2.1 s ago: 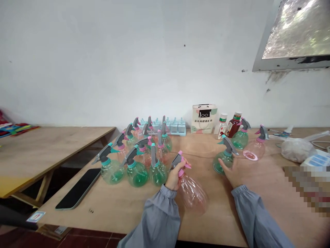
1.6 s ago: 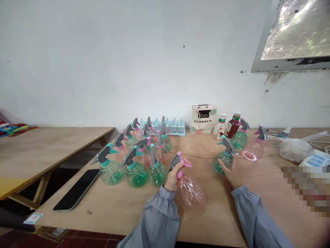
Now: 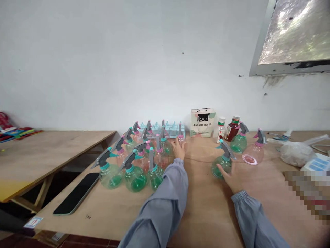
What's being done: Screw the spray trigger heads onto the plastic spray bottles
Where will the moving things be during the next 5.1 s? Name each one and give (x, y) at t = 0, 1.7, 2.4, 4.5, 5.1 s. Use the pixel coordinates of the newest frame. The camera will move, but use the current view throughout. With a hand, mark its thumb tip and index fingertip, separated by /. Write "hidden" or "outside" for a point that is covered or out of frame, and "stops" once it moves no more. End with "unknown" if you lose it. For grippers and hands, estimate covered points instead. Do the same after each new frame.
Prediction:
pink spray bottle: (180, 140) (174, 133) stops
green spray bottle with teal collar: (222, 165) (188, 188) (188, 185) (176, 145) (176, 145)
pink spray bottle: (254, 152) hidden (220, 164) (218, 165) (194, 175)
left hand: (184, 142)/(178, 137) (191, 166)/(190, 164) (188, 164)/(189, 163) (194, 150)/(188, 142) (203, 174)/(191, 153)

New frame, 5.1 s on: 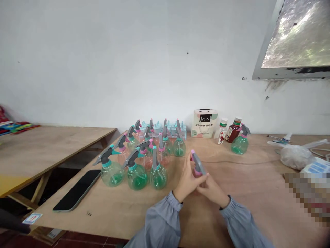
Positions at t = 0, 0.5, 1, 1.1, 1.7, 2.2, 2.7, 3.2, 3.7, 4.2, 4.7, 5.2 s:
pink spray bottle: (198, 176) (190, 185) (189, 185) (188, 183) (188, 186) (187, 187) (186, 183) (180, 175) (180, 161) (183, 162) (182, 164) (184, 164)
green spray bottle with pink collar: (240, 143) (239, 144) (228, 159) (223, 164) (220, 167) (220, 167) (220, 167) (219, 168) (220, 167) (217, 169) (202, 172) (201, 175)
left hand: (206, 175)/(194, 153) (198, 172)/(191, 155) (192, 166)/(190, 158) (185, 161)/(186, 156) (182, 160)/(184, 166) (186, 163)/(186, 162) (188, 164)/(188, 160) (188, 159)/(184, 154) (186, 151)/(178, 141) (190, 164)/(179, 152) (188, 171)/(177, 159) (190, 173)/(180, 159)
right hand: (194, 186)/(191, 167) (238, 137)/(252, 138) (223, 163)/(231, 156) (220, 169)/(227, 160) (218, 171)/(224, 162) (218, 172)/(223, 162) (218, 172)/(223, 163) (218, 172)/(223, 162) (220, 163)/(226, 150) (212, 157)/(210, 149) (203, 151)/(198, 146) (200, 152)/(197, 151)

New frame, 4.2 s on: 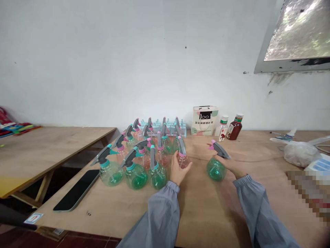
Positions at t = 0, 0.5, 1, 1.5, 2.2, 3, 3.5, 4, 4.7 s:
pink spray bottle: (182, 160) (181, 162) (183, 162) (185, 163) (186, 165) (186, 164) (186, 164) (186, 165) (197, 175)
green spray bottle with pink collar: (217, 167) (200, 171) (198, 174) (201, 177) (204, 176) (227, 168) (234, 163) (246, 142) (244, 142)
left hand: (190, 163)/(179, 150) (188, 169)/(176, 158) (189, 171)/(179, 157) (190, 172)/(180, 157) (191, 174)/(182, 158) (191, 175)/(182, 158) (192, 175)/(182, 158) (191, 175)/(182, 158) (205, 193)/(194, 167)
right hand: (211, 155)/(210, 146) (202, 149)/(197, 144) (199, 151)/(196, 149) (202, 151)/(199, 155) (205, 151)/(200, 152) (222, 149)/(224, 147) (232, 163)/(243, 156) (241, 140)/(251, 140) (192, 164)/(195, 151)

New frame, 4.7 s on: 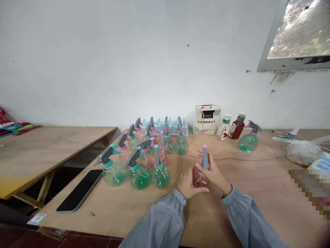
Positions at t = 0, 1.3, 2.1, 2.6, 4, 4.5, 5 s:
green spray bottle with teal collar: (181, 143) (182, 156) (184, 156) (184, 156) (184, 158) (184, 158) (199, 162)
pink spray bottle: (201, 175) (205, 182) (207, 189) (206, 183) hidden (270, 155) (271, 154)
left hand: (209, 192)/(197, 167) (188, 163)/(188, 152) (188, 165)/(188, 153) (188, 165)/(188, 153) (188, 165)/(189, 154) (188, 165)/(190, 153) (200, 175)/(205, 166)
right hand: (196, 163)/(199, 150) (211, 161)/(208, 163) (208, 166)/(204, 166) (207, 163)/(202, 160) unknown

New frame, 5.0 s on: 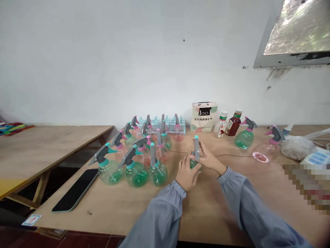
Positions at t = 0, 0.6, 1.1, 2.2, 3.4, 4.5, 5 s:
pink spray bottle: (177, 132) (177, 132) (177, 130) (182, 143) (179, 159) (181, 159) (196, 166)
green spray bottle with teal collar: (195, 158) (201, 154) (199, 162) (195, 170) hidden (287, 166) (287, 166)
left hand: (197, 171)/(202, 162) (177, 147)/(173, 141) (183, 134)/(182, 128) (190, 150)/(187, 140) (185, 164)/(187, 154) (187, 166)/(190, 155) (197, 177)/(201, 167)
right hand: (189, 157)/(191, 140) (202, 130)/(197, 129) (194, 140)/(192, 144) (189, 142)/(189, 152) unknown

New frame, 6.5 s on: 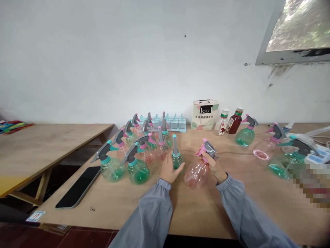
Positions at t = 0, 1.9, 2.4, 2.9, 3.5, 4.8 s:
pink spray bottle: (197, 170) hidden hidden (308, 189) stops
green spray bottle with teal collar: (176, 159) (177, 160) (177, 159) (187, 164) (193, 165) (194, 172)
pink spray bottle: (161, 148) (161, 148) (161, 148) (161, 148) (162, 151) (173, 151)
left hand: (182, 163)/(174, 151) (183, 164)/(175, 151) (183, 164)/(175, 151) (190, 175)/(181, 152) (168, 156)/(159, 147) (177, 158)/(168, 146)

